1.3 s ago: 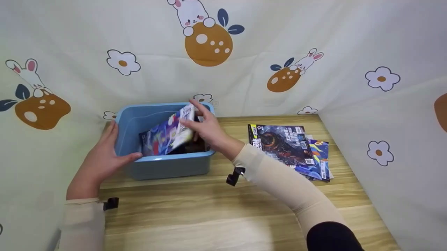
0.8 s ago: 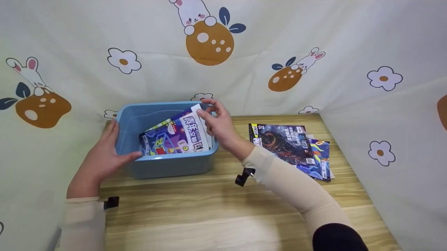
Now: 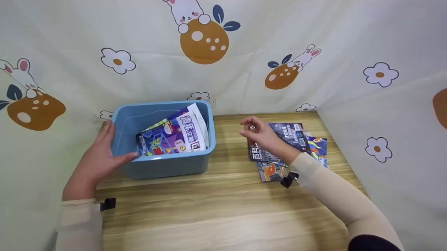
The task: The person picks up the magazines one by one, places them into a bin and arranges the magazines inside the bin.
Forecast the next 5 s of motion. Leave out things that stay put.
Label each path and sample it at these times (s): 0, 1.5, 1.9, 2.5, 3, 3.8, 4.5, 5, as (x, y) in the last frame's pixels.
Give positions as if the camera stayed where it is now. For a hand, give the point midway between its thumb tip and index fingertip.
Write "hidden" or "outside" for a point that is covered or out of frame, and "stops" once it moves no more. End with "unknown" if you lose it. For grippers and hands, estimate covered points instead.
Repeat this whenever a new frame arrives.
dark science magazine: (281, 142) (279, 142) (279, 143) (279, 142) (279, 141) (279, 141) (277, 135) (272, 127)
right hand: (238, 130) (300, 137) (296, 139) (294, 141) (295, 139) (293, 140) (293, 131) (290, 124)

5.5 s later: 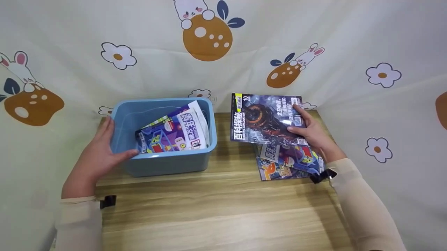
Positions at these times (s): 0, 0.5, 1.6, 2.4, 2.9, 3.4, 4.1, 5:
dark science magazine: (269, 120) (261, 115) (237, 110) (213, 112) (196, 117) (185, 119) (179, 119) (166, 120)
right hand: (288, 118) (282, 111) (260, 106) (235, 106) (219, 107) (207, 109) (200, 109) (186, 109)

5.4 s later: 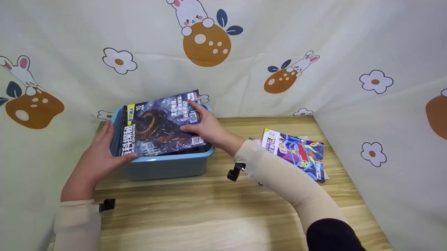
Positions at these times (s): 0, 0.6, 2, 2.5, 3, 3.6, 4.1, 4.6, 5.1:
dark science magazine: (161, 127) (159, 128) (170, 134) stops
right hand: (181, 115) (178, 118) (239, 133) (278, 140) (302, 144) (310, 152) (307, 155) (306, 155) (308, 151)

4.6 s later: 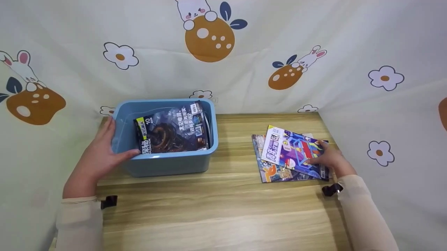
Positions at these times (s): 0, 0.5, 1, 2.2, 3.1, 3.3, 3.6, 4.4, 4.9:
purple illustrated magazine: (295, 151) (296, 151) (296, 147) (293, 135) (279, 121) (272, 117) (263, 114) (235, 109) (213, 114)
right hand: (310, 153) (313, 149) (313, 143) (315, 131) (303, 117) (297, 113) (289, 109) (262, 102) (239, 104)

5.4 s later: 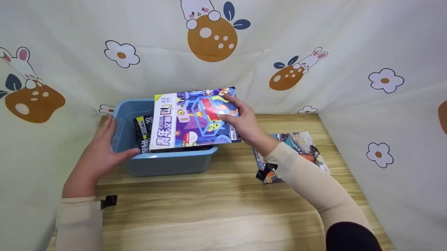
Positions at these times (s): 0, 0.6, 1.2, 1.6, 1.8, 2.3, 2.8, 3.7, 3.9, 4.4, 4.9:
purple illustrated magazine: (195, 119) (178, 117) (167, 121) (167, 123) (171, 133) stops
right hand: (219, 106) (201, 105) (190, 107) (187, 107) (187, 105) (203, 106) (234, 118) (283, 133) (290, 137) (300, 143) (303, 150)

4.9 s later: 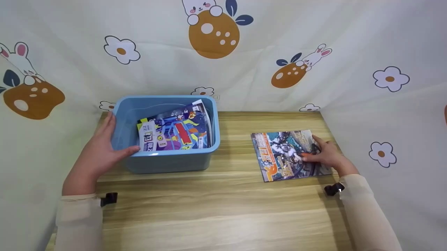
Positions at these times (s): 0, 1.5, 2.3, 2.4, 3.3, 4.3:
robot-cover magazine with orange title: (290, 155) (288, 154) (288, 153) (287, 153) (284, 151) (278, 142)
right hand: (305, 149) (304, 152) (303, 149) (303, 149) (300, 144) (297, 135)

